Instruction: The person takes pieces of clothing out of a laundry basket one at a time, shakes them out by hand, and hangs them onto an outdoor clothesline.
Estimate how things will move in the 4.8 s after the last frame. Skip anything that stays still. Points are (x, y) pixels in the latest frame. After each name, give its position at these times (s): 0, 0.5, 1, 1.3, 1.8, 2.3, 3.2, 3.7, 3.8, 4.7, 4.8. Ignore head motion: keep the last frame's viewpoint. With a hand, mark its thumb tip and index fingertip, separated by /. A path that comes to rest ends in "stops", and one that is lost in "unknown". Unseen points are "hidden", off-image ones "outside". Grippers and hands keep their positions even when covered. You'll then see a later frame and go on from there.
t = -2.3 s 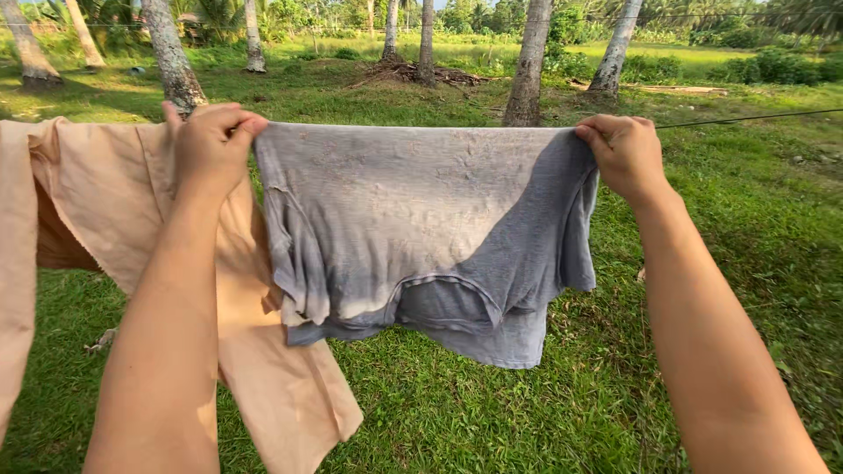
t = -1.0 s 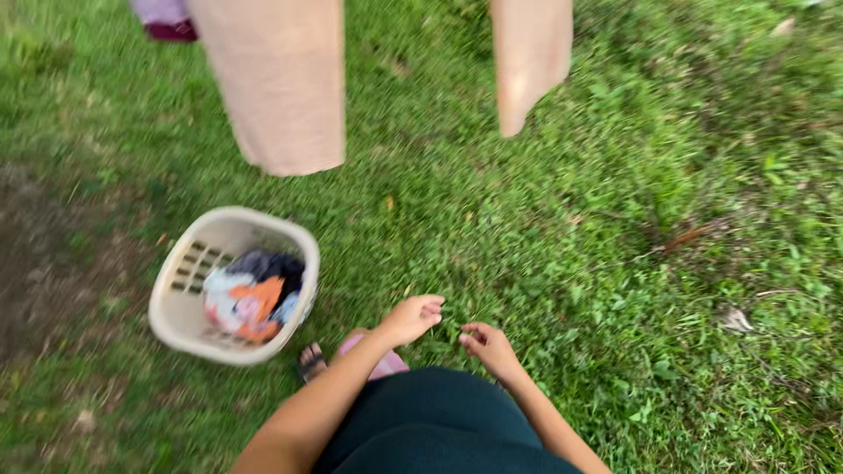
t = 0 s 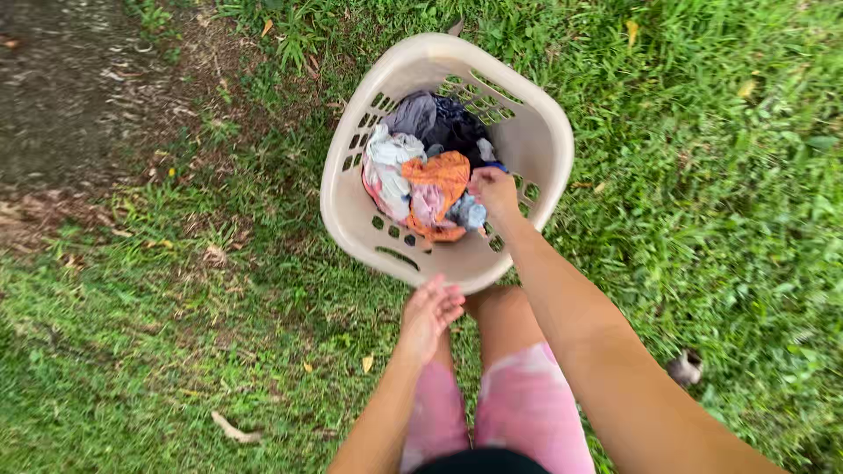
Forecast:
gray T-shirt: (414, 115) (432, 104) (448, 155) (440, 336) outside outside outside outside outside hidden outside
left hand: (436, 290)/(439, 276) (480, 267)/(470, 244) (428, 247)/(428, 237) (410, 220)/(438, 205) (562, 289)/(585, 261) outside outside outside outside outside outside
right hand: (476, 177)/(473, 174) (426, 125)/(454, 114) (470, 215)/(482, 193) (464, 390)/(466, 344) (680, 353)/(687, 319) outside outside outside outside outside outside

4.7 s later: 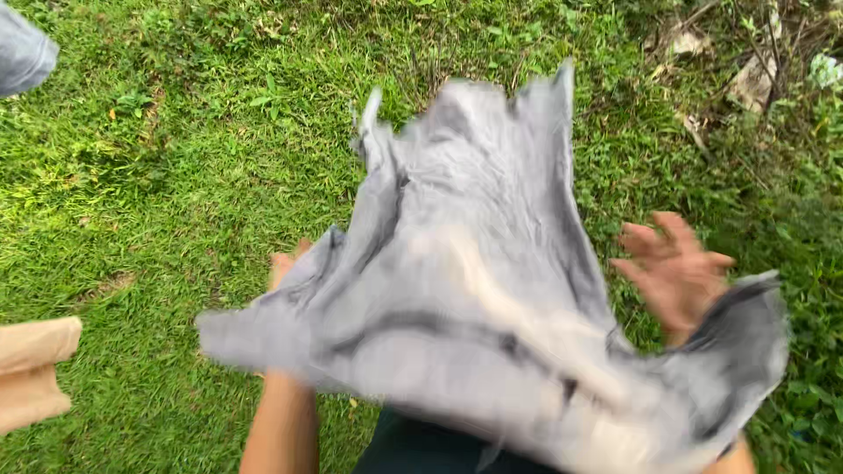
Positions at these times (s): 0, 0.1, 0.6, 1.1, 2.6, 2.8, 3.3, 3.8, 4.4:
gray T-shirt: (474, 283) (469, 260) (446, 207) (486, 163) (300, 135) (313, 139) (220, 79) (9, 22) (75, 135)
left hand: (320, 221)/(333, 208) (372, 220)/(380, 210) (433, 196)/(436, 196) (405, 183)/(409, 183) (189, 230)/(173, 227) (172, 253)/(139, 264) outside outside outside
right hand: (728, 259)/(661, 224) (606, 241)/(577, 229) (650, 92)/(588, 108) (575, 72)/(580, 27) (360, 41)/(360, 9) (349, 31)/outside outside outside outside

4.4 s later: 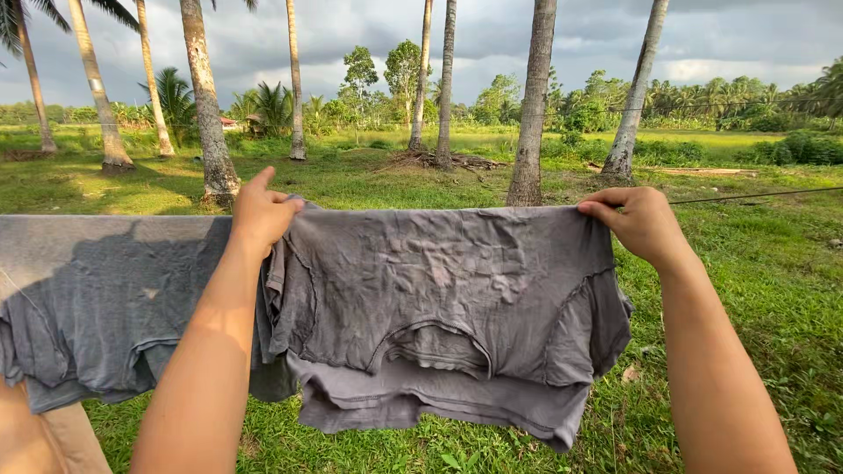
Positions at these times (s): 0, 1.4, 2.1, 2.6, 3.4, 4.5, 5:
gray T-shirt: (445, 305) (524, 251) hidden hidden hidden hidden hidden
left hand: (301, 204)/(268, 164) outside outside outside outside outside outside
right hand: (583, 206)/(586, 203) outside outside outside outside outside outside

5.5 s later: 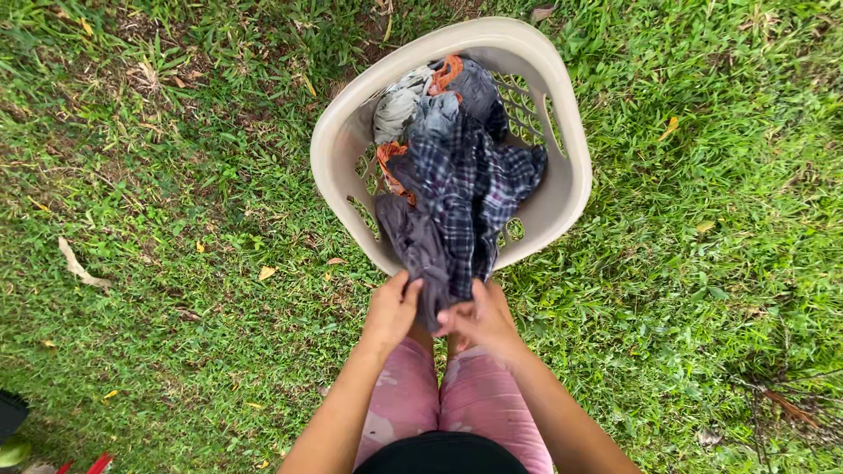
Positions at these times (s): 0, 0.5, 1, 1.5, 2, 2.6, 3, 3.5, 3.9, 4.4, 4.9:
dark purple-gray T-shirt with bleach spots: (419, 250) (400, 260) (479, 346) (616, 432) outside outside outside outside outside outside outside
left hand: (420, 282)/(415, 283) (346, 272)/(377, 246) (402, 473)/(434, 435) (500, 276)/(514, 274) (625, 308)/(676, 275) outside outside outside outside outside outside
right hand: (443, 316)/(453, 295) (463, 275)/(491, 243) (583, 246)/(561, 220) outside outside outside outside outside outside outside outside

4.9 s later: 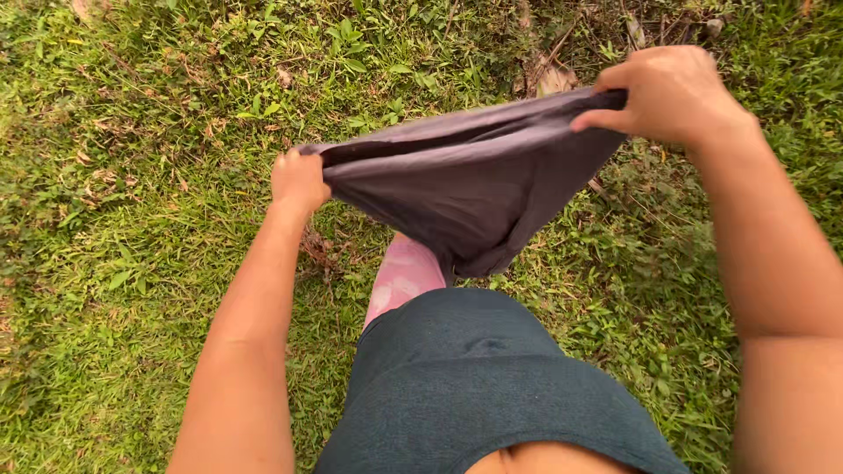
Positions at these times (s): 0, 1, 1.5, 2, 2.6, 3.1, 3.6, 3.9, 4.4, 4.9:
dark purple-gray T-shirt with bleach spots: (468, 178) (451, 107) (419, 182) (368, 170) (344, 164) (305, 200) (81, 224) outside outside outside
left hand: (320, 187)/(321, 165) (245, 124)/(260, 116) (355, 141)/(363, 134) (329, 140)/(307, 99) (190, 207)/(189, 218) (232, 256)/(194, 219) outside outside outside unknown
right hand: (583, 120)/(602, 92) (649, 57)/(656, 39) (462, 54)/(431, 41) (385, 138)/(388, 128) (449, 64)/(436, 80) (359, 131)/(351, 105) (168, 53)/(149, 29) outside outside outside

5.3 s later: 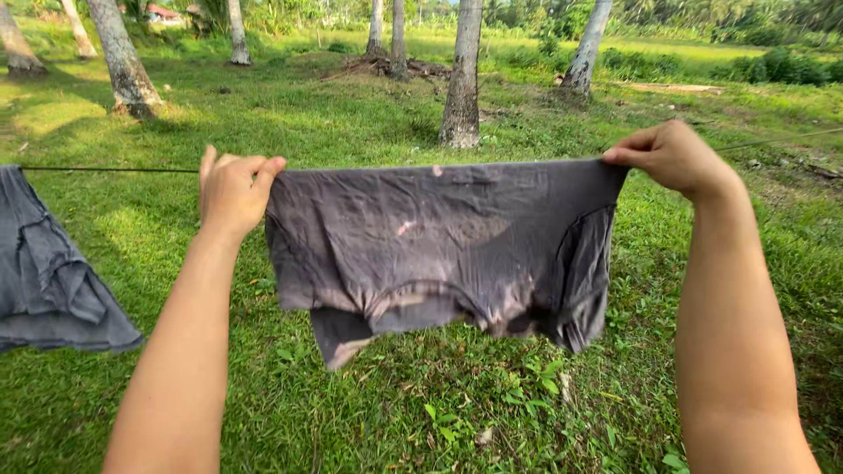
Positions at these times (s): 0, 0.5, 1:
dark purple-gray T-shirt with bleach spots: (441, 250) (408, 211) (402, 203)
left hand: (283, 160)/(273, 170) (248, 166)/(216, 155) (226, 162)/(221, 152)
right hand: (607, 157)/(608, 157) (642, 145)/(676, 98) (603, 434)/(606, 413)

